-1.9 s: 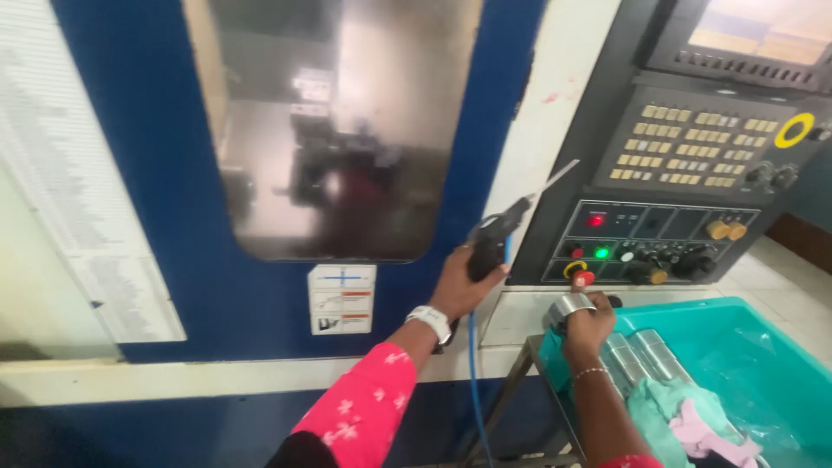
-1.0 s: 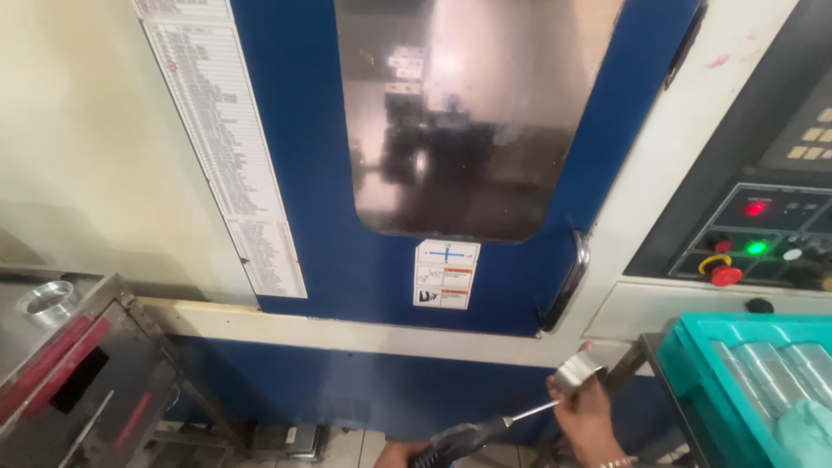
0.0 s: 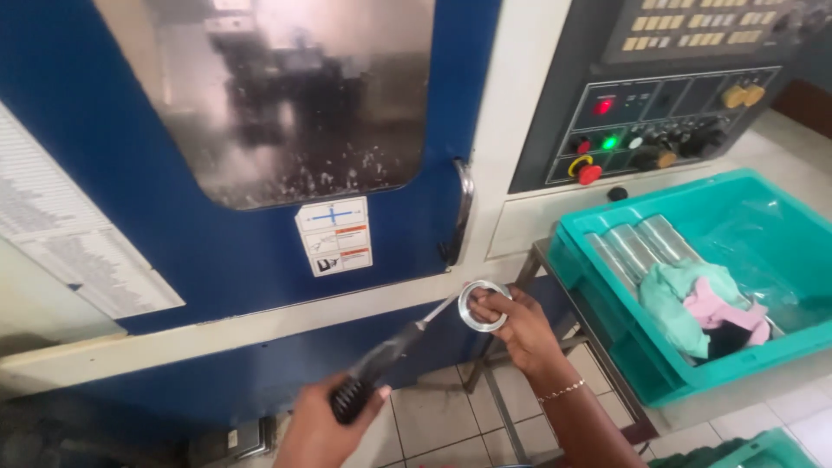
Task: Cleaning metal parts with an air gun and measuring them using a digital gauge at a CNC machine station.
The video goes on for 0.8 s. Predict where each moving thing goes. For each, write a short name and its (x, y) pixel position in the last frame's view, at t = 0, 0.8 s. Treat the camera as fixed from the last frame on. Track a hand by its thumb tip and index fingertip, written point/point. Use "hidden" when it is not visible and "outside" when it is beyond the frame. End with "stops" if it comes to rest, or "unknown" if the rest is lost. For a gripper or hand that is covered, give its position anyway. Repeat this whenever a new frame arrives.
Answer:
left hand: (388, 391)/(364, 394) (381, 414)/(368, 398)

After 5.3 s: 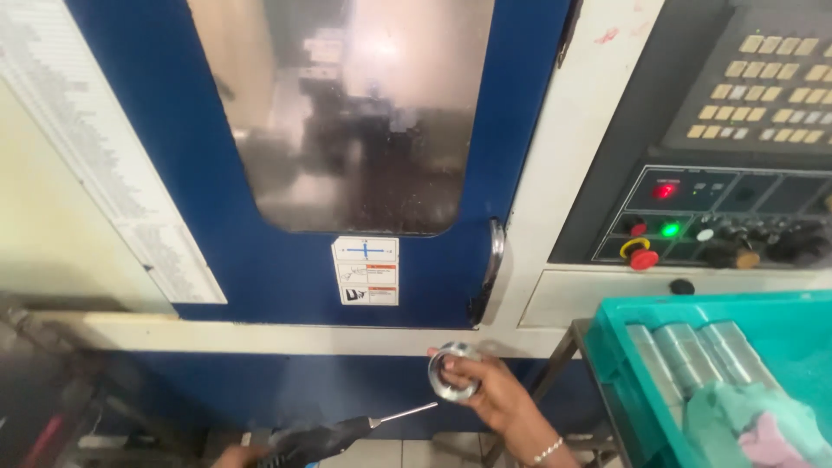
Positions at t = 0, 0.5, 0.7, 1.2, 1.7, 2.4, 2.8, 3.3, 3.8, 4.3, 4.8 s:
black air gun with blue hose: hidden (621, 335) (687, 385) hidden hidden hidden hidden hidden hidden hidden hidden
shiny metal ring: (455, 373) outside outside outside outside outside outside outside outside outside outside
right hand: (455, 363)/(441, 357) outside unknown

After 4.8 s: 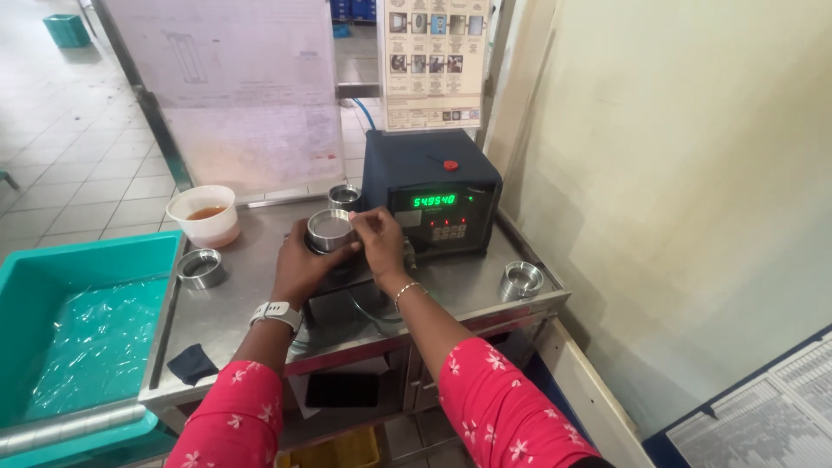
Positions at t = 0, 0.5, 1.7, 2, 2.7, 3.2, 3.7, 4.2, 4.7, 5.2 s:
blue sliding machine door with window: outside outside outside outside outside outside outside outside (814, 285) outside
right hand: (350, 218)/(353, 220) (377, 223)/(379, 223) unknown

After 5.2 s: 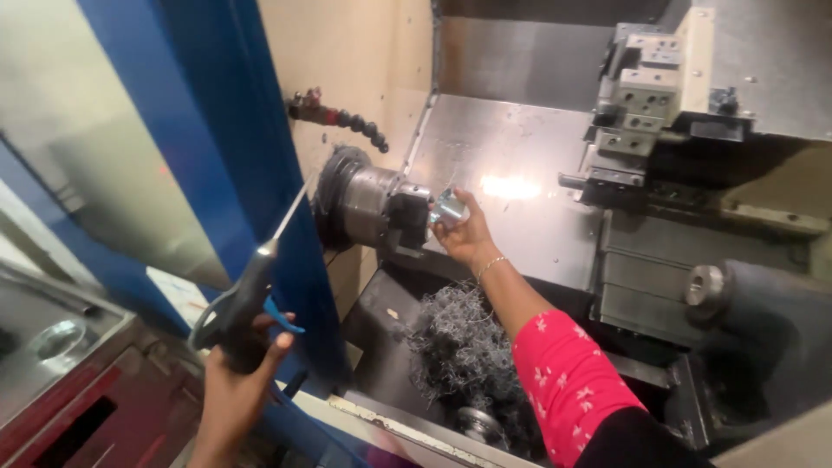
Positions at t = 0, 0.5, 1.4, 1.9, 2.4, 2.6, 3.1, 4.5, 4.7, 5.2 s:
black air gun with blue hose: (242, 312) (337, 325) (417, 270) (437, 243) (454, 235) (461, 266) (436, 257) (292, 284) (294, 283) (307, 272)
shiny metal ring: (449, 211) (454, 200) (469, 191) (494, 272) (500, 278) (483, 250) (449, 225) (435, 227) (434, 226) (436, 220)
shiny metal ring: (428, 217) (428, 217) (452, 221) (483, 306) hidden hidden hidden hidden hidden hidden
left hand: (287, 340)/(282, 321) (360, 353)/(332, 312) (416, 302)/(395, 291) (417, 277)/(412, 255) (427, 268)/(426, 254) (436, 282)/(434, 277) (420, 270)/(420, 268) (309, 321)/(296, 285) (313, 323)/(299, 285) (324, 311)/(311, 295)
right hand: (458, 190)/(436, 204) (467, 177)/(444, 190) (471, 168)/(452, 188) (507, 251)/(481, 269) (499, 266)/(490, 268) (487, 236)/(480, 240) (457, 211)/(452, 221) (435, 220)/(435, 227) (434, 220)/(435, 226) (434, 216)/(428, 224)

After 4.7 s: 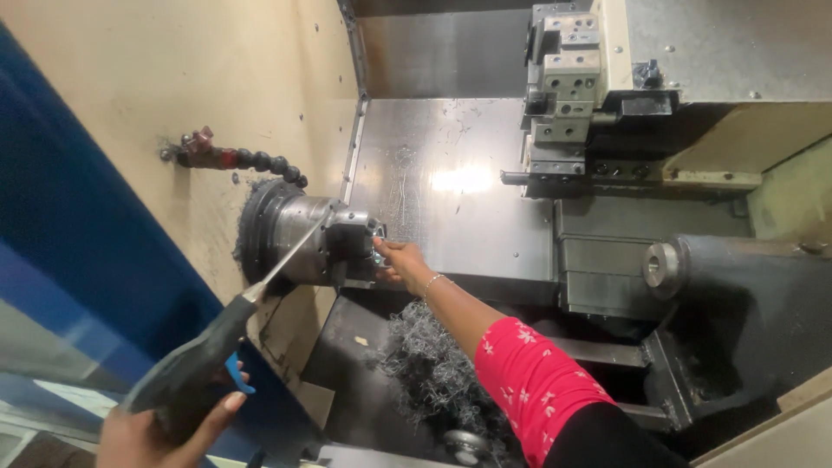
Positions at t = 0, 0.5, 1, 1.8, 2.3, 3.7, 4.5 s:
black air gun with blue hose: (195, 374) (213, 359) (199, 370) (266, 393) outside outside hidden
blue sliding machine door with window: (78, 306) (78, 306) (78, 306) (223, 289) (299, 392) (499, 447) (499, 447)
left hand: (239, 403)/(217, 360) (243, 393)/(228, 374) (234, 412)/(232, 386) (314, 457)/(321, 415) outside outside unknown
right hand: (375, 241)/(379, 244) (374, 236)/(371, 243) (382, 242)/(378, 251) outside outside outside outside

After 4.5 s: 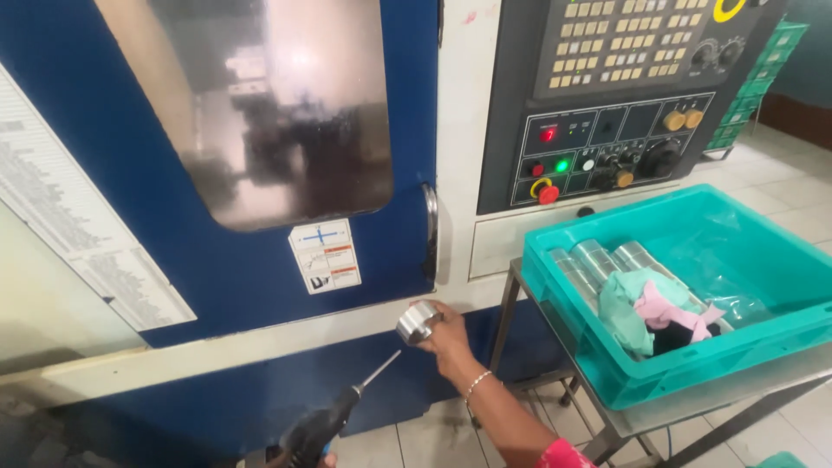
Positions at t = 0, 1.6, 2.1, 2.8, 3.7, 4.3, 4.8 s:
black air gun with blue hose: hidden (327, 406) (318, 419) (302, 382) (298, 384) (269, 400) (299, 406)
shiny metal ring: (417, 322) (425, 326) (430, 325) (422, 321) (402, 307) (384, 320) (425, 342)
right hand: (417, 313)/(408, 306) (392, 297)/(407, 309) (402, 295)/(412, 307) (392, 290)/(398, 297) (370, 281)/(372, 283) (356, 302)/(366, 304) (427, 332)/(420, 330)

